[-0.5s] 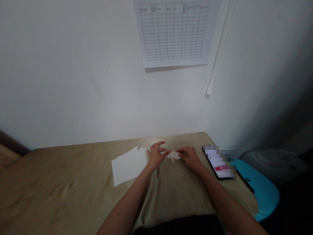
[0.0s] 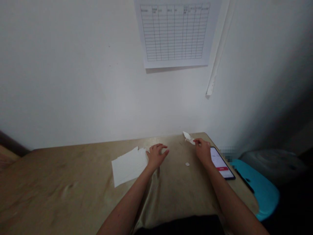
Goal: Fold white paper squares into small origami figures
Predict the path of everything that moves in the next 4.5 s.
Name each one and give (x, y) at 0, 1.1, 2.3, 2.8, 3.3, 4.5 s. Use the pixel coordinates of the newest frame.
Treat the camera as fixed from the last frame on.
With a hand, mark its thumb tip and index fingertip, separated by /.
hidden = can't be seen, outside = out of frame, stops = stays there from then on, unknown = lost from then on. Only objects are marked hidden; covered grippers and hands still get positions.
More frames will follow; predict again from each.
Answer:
white origami crane: (189, 138) (201, 140) stops
white paper square: hidden hidden (128, 166) (130, 164) (133, 162) (169, 152)
left hand: (167, 151)/(167, 148) (167, 153)/(167, 151) (149, 152)/(146, 148) (145, 153)/(141, 148) (143, 150)/(141, 149) (173, 164)/(176, 162)
right hand: (197, 142)/(194, 141) (206, 145)/(205, 145) (179, 157)/(177, 149) (179, 157)/(177, 149) (179, 157)/(177, 149) (181, 153)/(178, 147)

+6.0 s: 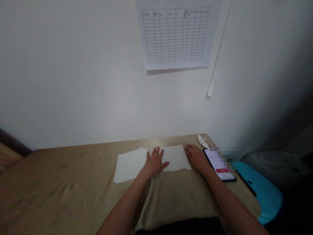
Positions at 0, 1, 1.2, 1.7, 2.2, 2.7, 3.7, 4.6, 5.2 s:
left hand: (168, 162)/(164, 151) (169, 173)/(171, 159) (169, 176)/(171, 159) (170, 167)/(171, 158) (169, 158)/(168, 159) (166, 158)/(169, 146) (167, 160)/(167, 158) stops
right hand: (187, 151)/(184, 148) (179, 173)/(175, 159) (178, 172)/(175, 161) (178, 166)/(176, 157) (183, 157)/(182, 156) (184, 154)/(186, 156) (183, 154)/(185, 156) (182, 153)/(184, 154) (182, 153)/(185, 153)

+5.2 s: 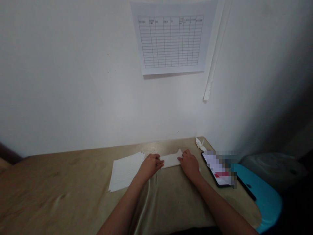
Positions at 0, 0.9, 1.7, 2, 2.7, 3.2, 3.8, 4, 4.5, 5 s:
left hand: (163, 164)/(164, 163) (170, 164)/(165, 161) (168, 167)/(164, 161) (163, 168)/(163, 161) (160, 169)/(162, 161) (162, 170)/(165, 160) (171, 165)/(165, 159) (170, 165)/(166, 159) (161, 169)/(164, 160) (159, 170)/(163, 161)
right hand: (180, 157)/(183, 157) (180, 161)/(181, 159) (180, 164)/(181, 157) (185, 164)/(182, 157) (191, 165)/(182, 156) (181, 164)/(177, 158) (173, 166)/(175, 155) (174, 166)/(174, 156) (185, 165)/(179, 156) (190, 164)/(180, 157)

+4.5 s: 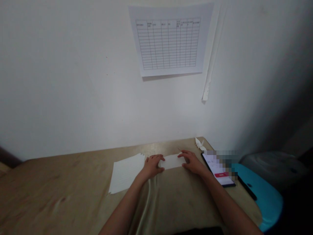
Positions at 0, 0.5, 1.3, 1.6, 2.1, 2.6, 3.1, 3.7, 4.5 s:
left hand: (162, 170)/(164, 161) (160, 171)/(163, 162) (172, 167)/(165, 160) (169, 168)/(165, 159) (161, 170)/(163, 159) (160, 171)/(163, 160) (160, 171)/(162, 156) (160, 171)/(162, 156) (165, 170)/(164, 173)
right hand: (185, 165)/(179, 157) (190, 164)/(180, 158) (174, 167)/(179, 156) (177, 167)/(179, 157) (185, 165)/(181, 155) (191, 165)/(182, 154) (188, 162)/(181, 158) (185, 164)/(181, 152) (183, 155)/(181, 156)

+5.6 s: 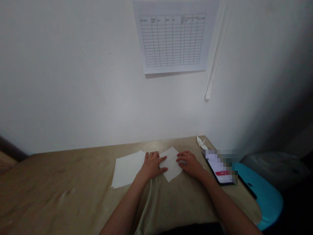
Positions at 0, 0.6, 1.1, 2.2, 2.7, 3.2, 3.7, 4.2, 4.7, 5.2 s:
left hand: (167, 170)/(166, 157) (169, 173)/(168, 160) (172, 172)/(171, 159) (167, 181)/(170, 163) (168, 169)/(165, 170) (166, 166)/(169, 153) (166, 166)/(169, 165) stops
right hand: (180, 163)/(177, 162) (182, 163)/(175, 157) (180, 167)/(175, 161) (180, 181)/(174, 164) (181, 166)/(177, 163) (182, 160)/(180, 155) (183, 160)/(181, 160) (182, 160)/(179, 154) (180, 165)/(179, 162) (179, 164)/(177, 161)

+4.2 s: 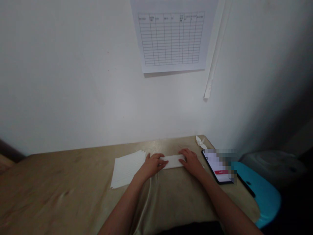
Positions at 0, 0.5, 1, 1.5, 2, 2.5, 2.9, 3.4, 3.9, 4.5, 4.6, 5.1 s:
left hand: (166, 165)/(168, 163) (167, 167)/(169, 163) (166, 167)/(168, 163) (166, 166)/(168, 162) (166, 165)/(168, 162) (171, 168)/(168, 162) (172, 167)/(167, 161) (165, 170)/(166, 160) (160, 172)/(163, 161) (161, 172)/(164, 161) (164, 172)/(165, 160) (173, 169)/(168, 158)
right hand: (181, 160)/(178, 154) (180, 164)/(178, 161) (178, 164)/(176, 161) (178, 164)/(176, 160) (178, 164)/(176, 160) (177, 166)/(177, 160) (175, 167)/(177, 159) (179, 167)/(176, 159) (186, 167)/(178, 157) (189, 167)/(179, 157) (184, 167)/(178, 158) (176, 167)/(177, 157)

